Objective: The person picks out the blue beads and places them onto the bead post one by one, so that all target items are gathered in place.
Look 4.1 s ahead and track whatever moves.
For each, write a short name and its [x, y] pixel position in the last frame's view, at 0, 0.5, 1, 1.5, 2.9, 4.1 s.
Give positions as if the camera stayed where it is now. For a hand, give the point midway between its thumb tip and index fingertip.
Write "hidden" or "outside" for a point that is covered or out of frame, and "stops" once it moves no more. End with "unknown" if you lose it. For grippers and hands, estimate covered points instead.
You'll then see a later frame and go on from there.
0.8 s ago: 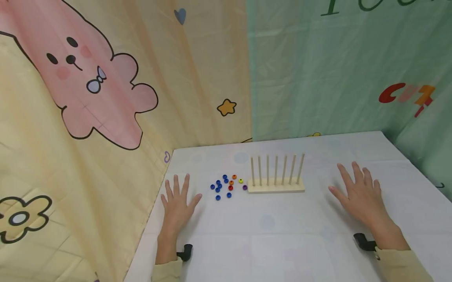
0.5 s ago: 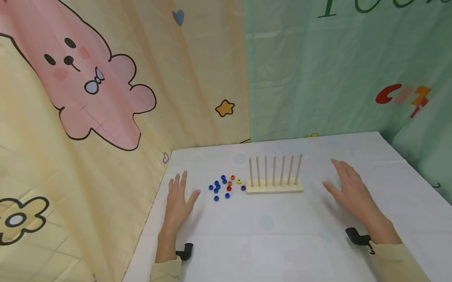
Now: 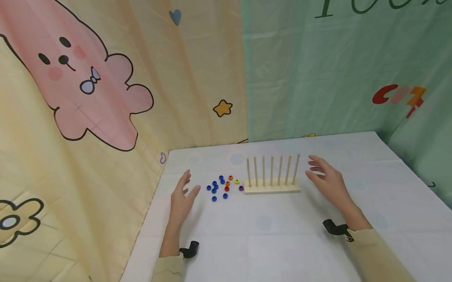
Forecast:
blue bead: [214, 199] [214, 199] [214, 199] [214, 199] [216, 187] [221, 171]
left hand: [192, 178] [207, 184] [213, 195] [212, 199] [214, 188] [222, 172]
right hand: [307, 164] [292, 173] [290, 179] stops

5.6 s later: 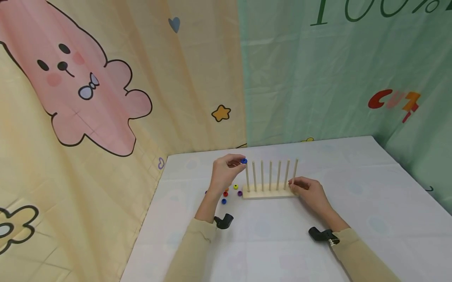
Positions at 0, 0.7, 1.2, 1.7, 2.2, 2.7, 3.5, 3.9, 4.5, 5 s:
blue bead: [244, 161] [246, 162] [246, 164] [247, 166] [248, 169] [248, 174] [248, 180] [248, 183] [249, 187] [250, 189]
left hand: [244, 161] [246, 162] [247, 164] [247, 166] [247, 169] [248, 174] [248, 180] [248, 184] [249, 188] [249, 190]

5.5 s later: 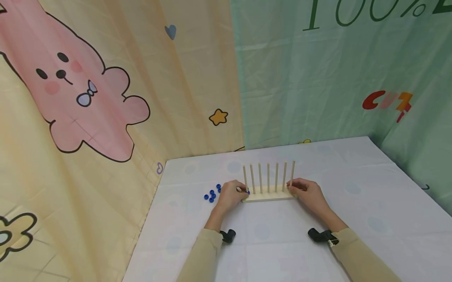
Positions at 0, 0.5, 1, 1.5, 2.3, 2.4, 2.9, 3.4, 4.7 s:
blue bead: [223, 205] [223, 205] [223, 205] [223, 205] [223, 205] [223, 205] [223, 205] [223, 205] [224, 194]
left hand: [247, 193] [246, 191] [242, 187] [232, 184] [222, 197] [222, 199] [222, 205] [223, 207] [224, 195]

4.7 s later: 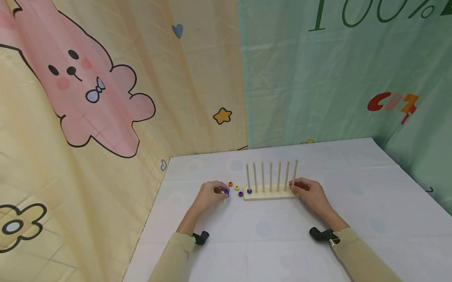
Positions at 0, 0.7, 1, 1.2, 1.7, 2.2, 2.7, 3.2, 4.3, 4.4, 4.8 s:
blue bead: [227, 192] [229, 178] [231, 173] [233, 170] [239, 165] [245, 163] [247, 165] [247, 166] [248, 172] stops
left hand: [227, 193] [229, 179] [230, 174] [233, 170] [239, 164] [245, 163] [247, 165] [248, 165] [249, 171] stops

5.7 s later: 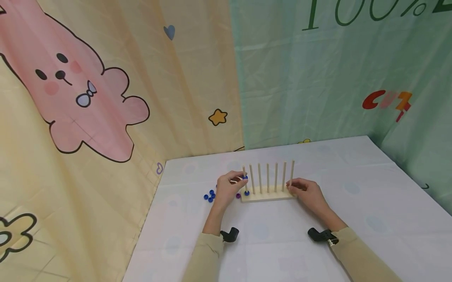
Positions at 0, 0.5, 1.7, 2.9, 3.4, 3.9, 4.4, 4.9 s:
blue bead: [245, 177] [246, 181] [247, 190] stops
left hand: [246, 177] [246, 181] [247, 190] [247, 191] [247, 188] [238, 184] [226, 179] [214, 179]

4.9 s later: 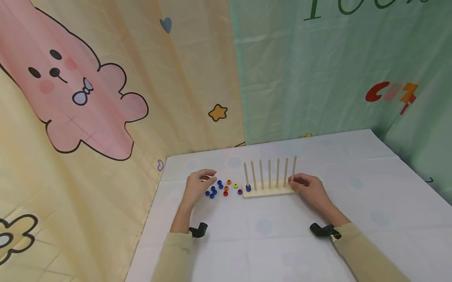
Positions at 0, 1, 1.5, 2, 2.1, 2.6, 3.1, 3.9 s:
blue bead: [208, 193] [208, 193] [208, 193] [207, 193] [207, 192] [207, 190] [206, 185] [213, 180]
left hand: [215, 176] [202, 187] [206, 192] [206, 194] [206, 194] [206, 192] [206, 186] [212, 181]

